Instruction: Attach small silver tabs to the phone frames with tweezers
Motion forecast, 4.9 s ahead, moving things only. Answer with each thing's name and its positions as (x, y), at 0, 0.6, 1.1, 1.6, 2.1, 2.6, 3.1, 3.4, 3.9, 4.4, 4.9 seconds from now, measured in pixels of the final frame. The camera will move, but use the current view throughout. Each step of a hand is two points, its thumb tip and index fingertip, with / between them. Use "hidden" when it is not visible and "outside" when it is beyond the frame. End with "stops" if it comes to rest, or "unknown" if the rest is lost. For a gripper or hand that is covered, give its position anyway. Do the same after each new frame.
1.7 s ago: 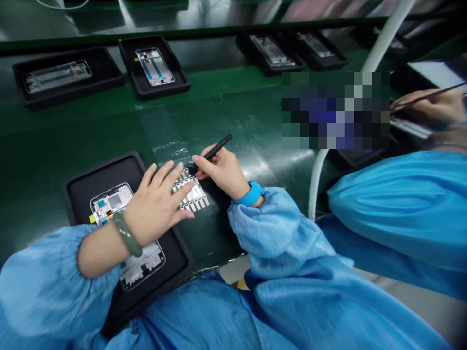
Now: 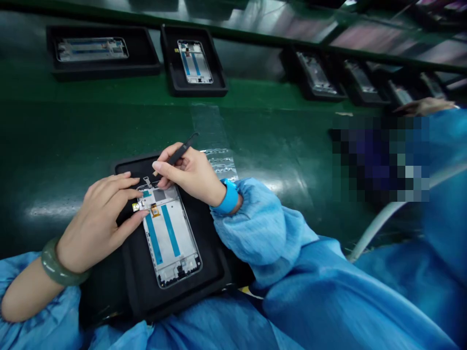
black tweezers: (176, 156) (182, 164) (182, 164) (182, 165) (181, 166) (181, 165) (183, 155) (180, 156) (176, 166) (175, 166) (172, 166)
left hand: (144, 213)/(143, 195) (145, 215)/(145, 197) (145, 214)/(145, 198) (143, 214)/(151, 195) (142, 212)/(152, 195) (144, 210)/(152, 194) (145, 209)/(152, 191) stops
right hand: (152, 166)/(160, 163) (154, 177)/(163, 174) (154, 177)/(163, 175) (151, 176)/(162, 176) (153, 176)/(162, 176) (153, 172)/(164, 174) (154, 165)/(162, 158) (152, 170)/(159, 164) (153, 176)/(157, 172) (151, 177)/(155, 174) (149, 178)/(152, 175)

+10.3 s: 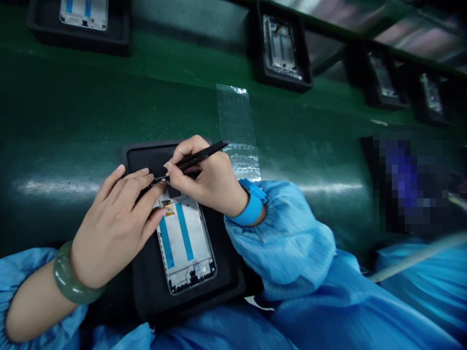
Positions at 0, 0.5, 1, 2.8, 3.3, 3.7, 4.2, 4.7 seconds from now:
black tweezers: (196, 158) (194, 159) (190, 167) (314, 151) (291, 174) (286, 172) (286, 171) (281, 168)
left hand: (161, 209)/(163, 185) (161, 211)/(163, 186) (160, 210)/(161, 188) (124, 53)/(121, 27) unknown
right hand: (170, 166)/(175, 166) (166, 167)/(172, 165) (164, 172)/(165, 170) (290, 143)/(292, 147) (268, 168)/(271, 174) (266, 168)/(267, 172) (263, 168)/(265, 171) (257, 167)/(261, 170)

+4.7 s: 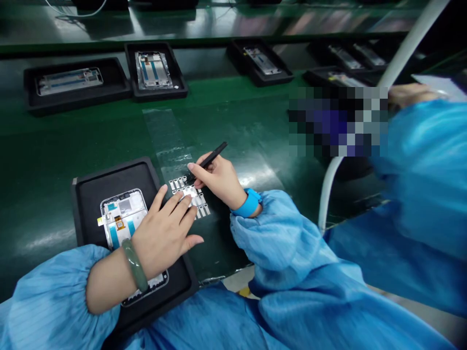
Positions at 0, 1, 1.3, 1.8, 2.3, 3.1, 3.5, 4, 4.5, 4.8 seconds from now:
black tweezers: (208, 160) (209, 159) (211, 159) (210, 160) (206, 163) (131, 168) (136, 169) (136, 170) (136, 171) (142, 161)
small silver tab: hidden hidden hidden hidden (172, 188) (110, 195) (111, 195) (112, 196) hidden hidden
left hand: (202, 235)/(198, 207) (200, 232)/(199, 208) (200, 232)/(199, 208) (199, 230)/(199, 209) (171, 203)/(171, 196) (113, 228)/(113, 211) (113, 228)/(115, 212) (113, 228)/(116, 212) (113, 223)/(121, 205) (116, 222)/(123, 203)
right hand: (188, 166)/(197, 166) (189, 164)/(197, 164) (191, 162)/(198, 163) (191, 165)/(196, 165) (186, 162)/(190, 164) (105, 180)/(119, 176) (112, 184)/(120, 181) (115, 184)/(120, 181) (115, 185)/(119, 182) (114, 175)/(124, 173)

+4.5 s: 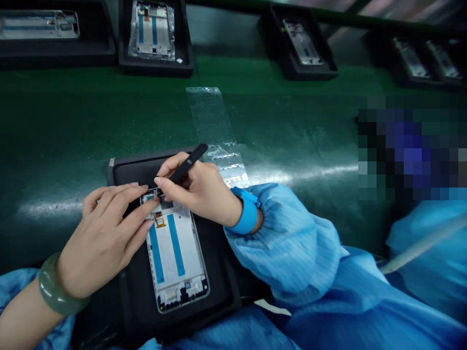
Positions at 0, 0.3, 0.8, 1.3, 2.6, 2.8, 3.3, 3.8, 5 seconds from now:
black tweezers: (185, 166) (202, 157) (189, 172) (178, 194) (176, 176) (187, 172) (181, 181) (175, 157) (275, 95)
black tray with phone frame: (174, 245) (174, 245) (174, 245) (174, 245) (174, 245) (174, 245) (174, 245) (182, 255) outside
black tray with plastic-wrapped phone frame: (154, 32) (154, 32) (154, 32) (154, 32) (154, 32) (154, 32) (154, 32) (154, 32) (127, 186)
left hand: (147, 221)/(157, 201) (149, 220)/(158, 200) (150, 218)/(157, 196) (149, 218)/(158, 198) (149, 216)/(158, 196) (150, 216)/(158, 194) (151, 215)/(159, 195) (131, 159)/(132, 145) (126, 276)/(144, 251)
right hand: (159, 180)/(163, 176) (164, 170)/(172, 168) (163, 181)/(163, 173) (159, 187)/(153, 188) (154, 181)/(153, 176) (163, 178)/(161, 175) (162, 182)/(159, 183) (182, 154)/(174, 150) (286, 63)/(250, 103)

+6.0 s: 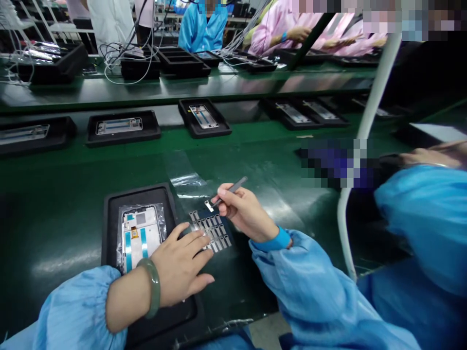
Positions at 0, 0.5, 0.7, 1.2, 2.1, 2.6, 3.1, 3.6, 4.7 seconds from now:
black tweezers: (230, 192) (184, 198) (174, 194) (152, 193) (155, 198) (155, 199) (159, 189) (152, 199) (152, 200)
small silver tab: (209, 205) (156, 229) (142, 225) (130, 216) (132, 217) hidden hidden hidden hidden
left hand: (212, 278)/(217, 255) (159, 229)/(156, 245) (140, 230)/(142, 230) (129, 241)/(131, 229) (128, 242)/(132, 230) (127, 243)/(138, 226) (129, 239)/(139, 225) (130, 241)/(139, 222) (131, 240)/(139, 221)
right hand: (216, 190)/(218, 194) (160, 214)/(165, 205) (153, 203)/(158, 201) (132, 205)/(141, 201) (135, 208)/(142, 208) (136, 208)/(143, 207) (137, 199)/(143, 197) (138, 207)/(138, 204) (138, 206)/(137, 205)

